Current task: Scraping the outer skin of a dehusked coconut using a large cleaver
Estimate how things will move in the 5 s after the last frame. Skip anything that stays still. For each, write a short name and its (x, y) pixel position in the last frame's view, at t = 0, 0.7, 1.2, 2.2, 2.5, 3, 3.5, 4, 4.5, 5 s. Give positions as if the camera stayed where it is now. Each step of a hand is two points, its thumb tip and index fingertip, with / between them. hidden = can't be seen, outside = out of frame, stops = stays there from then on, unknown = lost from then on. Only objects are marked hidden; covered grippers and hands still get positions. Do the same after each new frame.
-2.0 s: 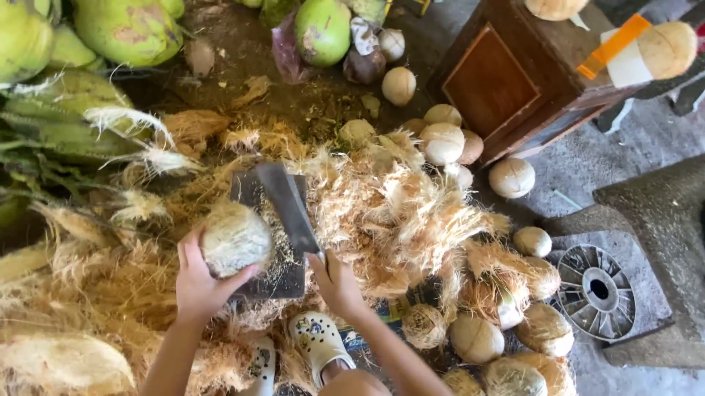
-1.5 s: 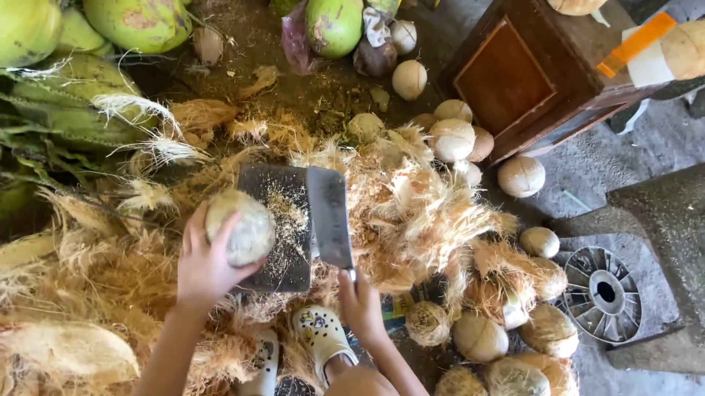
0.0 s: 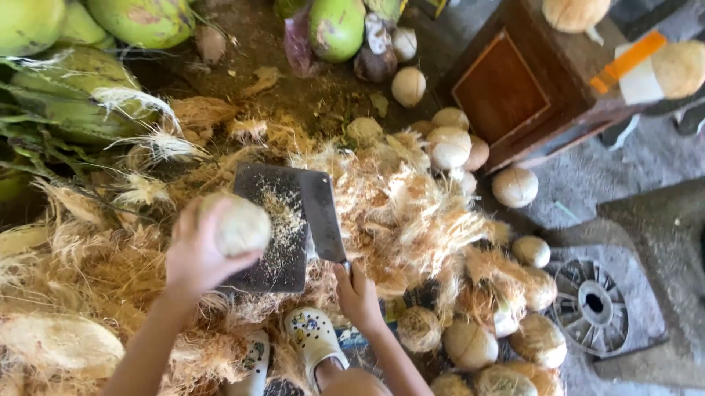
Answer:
pale dehusked coconut: (236, 225) (202, 250) (235, 240) (239, 226) (242, 222) (259, 229) (259, 219) stops
large steel cleaver: (324, 221) (315, 187) (280, 232) (290, 222) (294, 204) (310, 208) (302, 208) (328, 192) (306, 197) (347, 213)
left hand: (258, 257)/(223, 198) (169, 249)/(182, 213) (247, 282)/(220, 216) (258, 237)/(205, 203) (260, 232)/(207, 200) (269, 229)/(244, 195) (269, 213)/(237, 184) (267, 216)/(232, 188) stops
right hand: (338, 267)/(337, 281) (333, 232)/(337, 246) (306, 267)/(312, 277) (293, 257)/(302, 272) (302, 254)/(310, 259) (325, 256)/(324, 274) (319, 252)/(320, 260) (331, 245)/(327, 259) (326, 241)/(320, 255) (349, 257)/(353, 261)

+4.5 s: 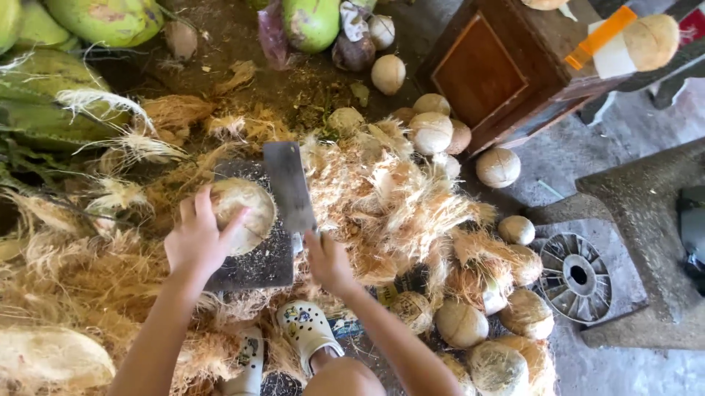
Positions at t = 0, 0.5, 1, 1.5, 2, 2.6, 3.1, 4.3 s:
pale dehusked coconut: (240, 216) (241, 216) (244, 216) (238, 216) (240, 216) (238, 217) (238, 216) (230, 231)
large steel cleaver: (291, 191) (334, 206) (334, 231) stops
left hand: (246, 211)/(208, 187) (246, 213)/(209, 185) (245, 215)/(229, 183) (239, 213)/(228, 182) (242, 217)/(219, 180) (225, 230)/(226, 223) (232, 234)/(225, 219) (192, 218)/(179, 233)
right hand: (312, 234)/(307, 249) (337, 249)/(342, 253) (267, 250)/(285, 225) (291, 241)/(291, 243) (273, 227)/(272, 228) (267, 224)/(267, 207) (286, 239)/(287, 239) (229, 217)/(213, 198)

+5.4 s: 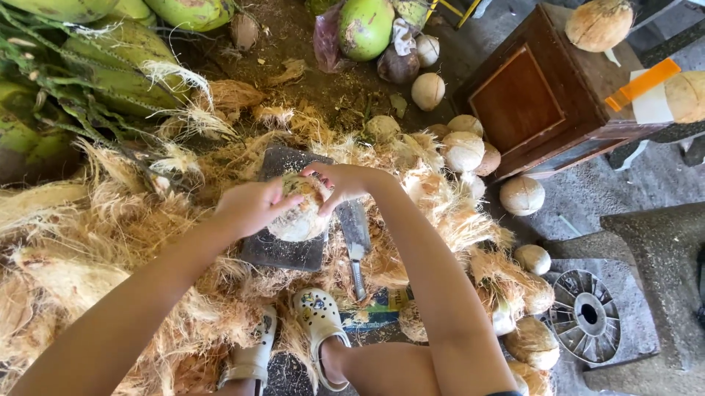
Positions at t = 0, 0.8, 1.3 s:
left hand: (292, 198)/(277, 200) (244, 195)/(240, 191) (232, 208)/(230, 205)

